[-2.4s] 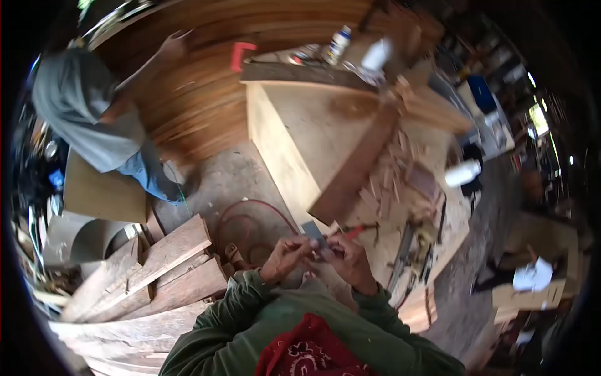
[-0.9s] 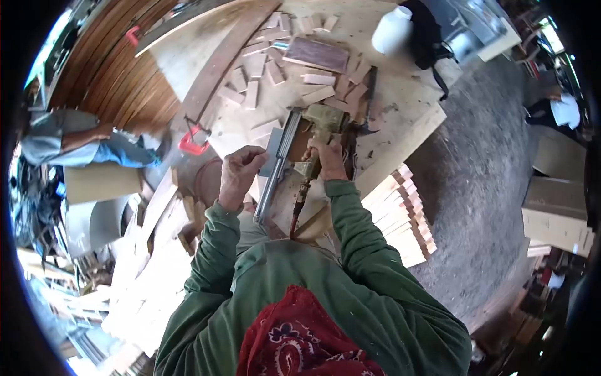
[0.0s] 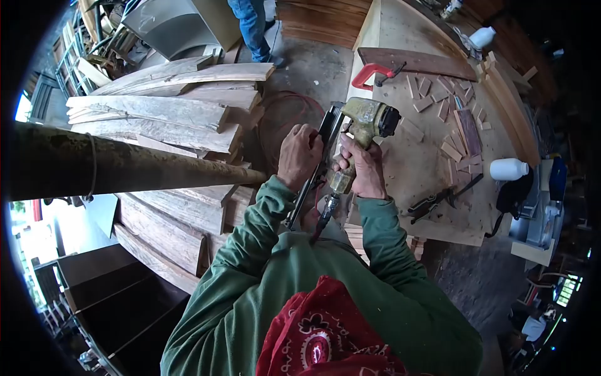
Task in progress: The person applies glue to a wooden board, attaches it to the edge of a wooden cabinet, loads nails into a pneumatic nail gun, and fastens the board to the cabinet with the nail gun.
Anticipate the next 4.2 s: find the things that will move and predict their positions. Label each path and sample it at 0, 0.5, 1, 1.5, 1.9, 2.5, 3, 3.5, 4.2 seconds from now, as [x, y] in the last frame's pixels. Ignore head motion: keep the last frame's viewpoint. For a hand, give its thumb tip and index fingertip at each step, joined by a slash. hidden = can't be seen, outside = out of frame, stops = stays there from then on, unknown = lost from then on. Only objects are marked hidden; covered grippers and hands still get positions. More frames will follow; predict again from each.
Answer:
yellow pneumatic nail gun: [349, 141] [312, 152] [278, 216] [214, 304] [193, 350] [190, 375] outside outside outside
gray strip of nails: [349, 144] [293, 145] hidden hidden hidden hidden [212, 357] outside hidden
red air hose: [316, 233] [307, 246] [320, 273] [298, 311] [276, 341] [266, 355] [270, 360] outside outside
left hand: [320, 138]/[315, 135] [293, 153]/[302, 153] [268, 208]/[268, 212] [222, 278]/[220, 282] [202, 321]/[204, 324] [201, 340]/[202, 339] [213, 360]/[216, 351] outside outside
right hand: [345, 137]/[347, 133] [312, 144]/[311, 132] [269, 206]/[270, 192] [214, 286]/[214, 277] [194, 335]/[192, 327] [190, 356]/[192, 352] [198, 367]/[201, 362] outside outside

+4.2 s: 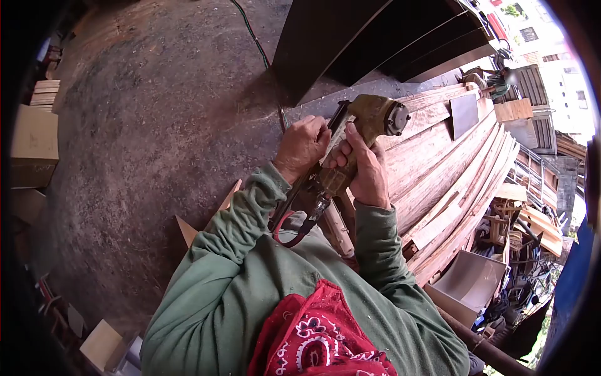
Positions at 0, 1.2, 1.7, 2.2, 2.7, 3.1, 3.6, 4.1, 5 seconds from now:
yellow pneumatic nail gun: [353, 143] [378, 117] [386, 116] [398, 127] [407, 143] [396, 154] [406, 163] [433, 192] [446, 221]
gray strip of nails: hidden hidden hidden [373, 110] [398, 121] [396, 130] [397, 143] [436, 169] [461, 204]
red air hose: [282, 241] [324, 205] [338, 203] [347, 206] [341, 202] [313, 190] [302, 192] [331, 183] [348, 201]
left hand: [330, 134]/[323, 134] [349, 112]/[344, 113] [356, 112]/[356, 119] [371, 108]/[372, 123] [403, 114]/[399, 124] [404, 122]/[395, 135] [391, 131]/[385, 147] [362, 112]/[370, 127] [425, 126]/[426, 138]
right hand: [354, 131]/[350, 142] [375, 108]/[373, 113] [387, 110]/[382, 113] [404, 121]/[395, 117] [423, 142]/[410, 134] [408, 151]/[401, 144] [418, 165]/[410, 159] [450, 195]/[443, 187] [462, 231]/[462, 220]

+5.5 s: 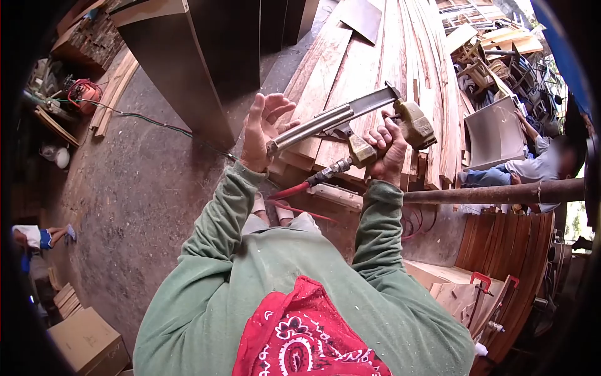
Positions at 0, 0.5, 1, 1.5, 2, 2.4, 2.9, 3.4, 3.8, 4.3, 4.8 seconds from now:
yellow pneumatic nail gun: [374, 124] [376, 122] [354, 120] [352, 122] [350, 125] [349, 128] [344, 135] [341, 134] [349, 137] [347, 129] [354, 115]
gray strip of nails: [371, 102] [361, 100] [338, 96] [335, 98] [335, 100] [334, 103] [332, 107] [328, 112] hidden hidden hidden
red air hose: [284, 194] [292, 206] [292, 219] [288, 216] [288, 219] [292, 220] [296, 225] [290, 222] [282, 213] [274, 212] [277, 188]
left hand: [261, 99]/[284, 100] [293, 152]/[298, 147] [335, 97]/[341, 113] [333, 99]/[343, 112] [331, 100]/[334, 122] [334, 102]/[338, 118] [335, 107]/[335, 118] [329, 108]/[334, 121] [255, 142]/[270, 147] [258, 112]/[275, 116] [259, 165]/[287, 190]
right hand: [391, 121]/[386, 112] [390, 115]/[381, 107] [366, 111]/[354, 109] [363, 113]/[352, 109] [360, 116]/[349, 113] [361, 118]/[349, 119] [362, 125]/[357, 135] [358, 120]/[354, 134] [366, 120]/[352, 123] [359, 116]/[356, 125] [361, 107]/[356, 111]

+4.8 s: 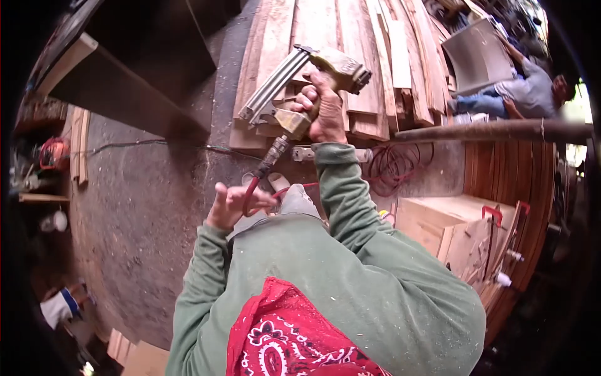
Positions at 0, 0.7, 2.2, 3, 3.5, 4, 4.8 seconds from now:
yellow pneumatic nail gun: [312, 85] [182, 107] hidden hidden hidden hidden outside
red air hose: [248, 199] [119, 217] hidden [34, 105] [54, 66] hidden hidden
left hand: [221, 181]/[261, 192] [124, 221]/[128, 225] unknown
right hand: [317, 72]/[312, 79] [195, 122]/[190, 142] unknown

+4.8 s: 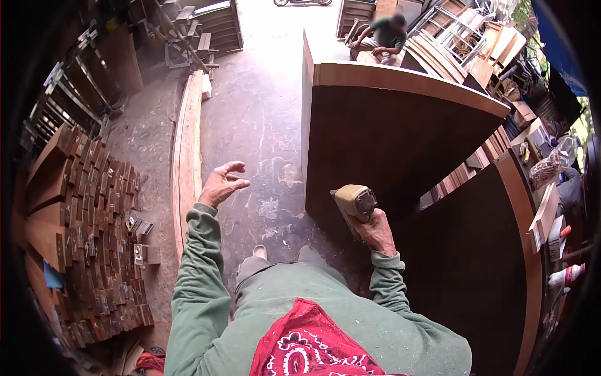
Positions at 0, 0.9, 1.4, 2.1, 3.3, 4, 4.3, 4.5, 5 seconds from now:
yellow pneumatic nail gun: [354, 205] [333, 147] [312, 147] [344, 135] [345, 127] [279, 114] [273, 110] [278, 107] [281, 127]
red air hose: hidden [340, 207] [327, 166] hidden [290, 124] [247, 103] [240, 102] [239, 103] [276, 123]
short plywood board: [307, 58] [307, 58] [303, 43] [356, 18] [313, 46] [327, 49] [326, 48] [326, 56] [326, 56]
left hand: [247, 182]/[244, 165] [294, 45]/[313, 33] [297, 31]/[306, 29] [346, 7]/[355, 5] [308, 38]/[312, 40] [330, 41]/[326, 42] [331, 43]/[334, 46] [337, 42]/[351, 39] [351, 61]/[361, 69]
right hand: [349, 217]/[351, 211] [322, 147]/[327, 155] [304, 142]/[307, 152] [328, 130]/[346, 139] [334, 121]/[355, 131] [276, 108]/[291, 118] [268, 104]/[279, 113] [272, 101]/[278, 110] [264, 119]/[282, 118]

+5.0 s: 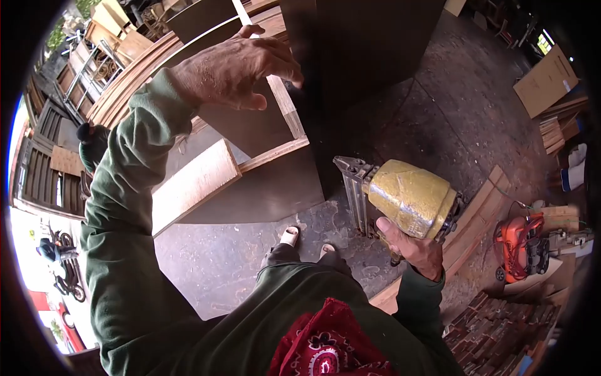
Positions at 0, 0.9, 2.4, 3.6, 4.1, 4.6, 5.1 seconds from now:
yellow pneumatic nail gun: [399, 199] [384, 229] [372, 223] [352, 213] [353, 214] [355, 206] [356, 201]
red air hose: [390, 212] [367, 144] [355, 140] [346, 133] [361, 132] [359, 129] [355, 126]
left hand: [262, 103]/[297, 78] [279, 110]/[296, 109] stops
right hand: [382, 235]/[376, 209] [405, 241]/[390, 222] [368, 239]/[373, 212] [344, 220]/[359, 188] [346, 212]/[357, 177] [349, 206]/[356, 170] [347, 202]/[353, 167]

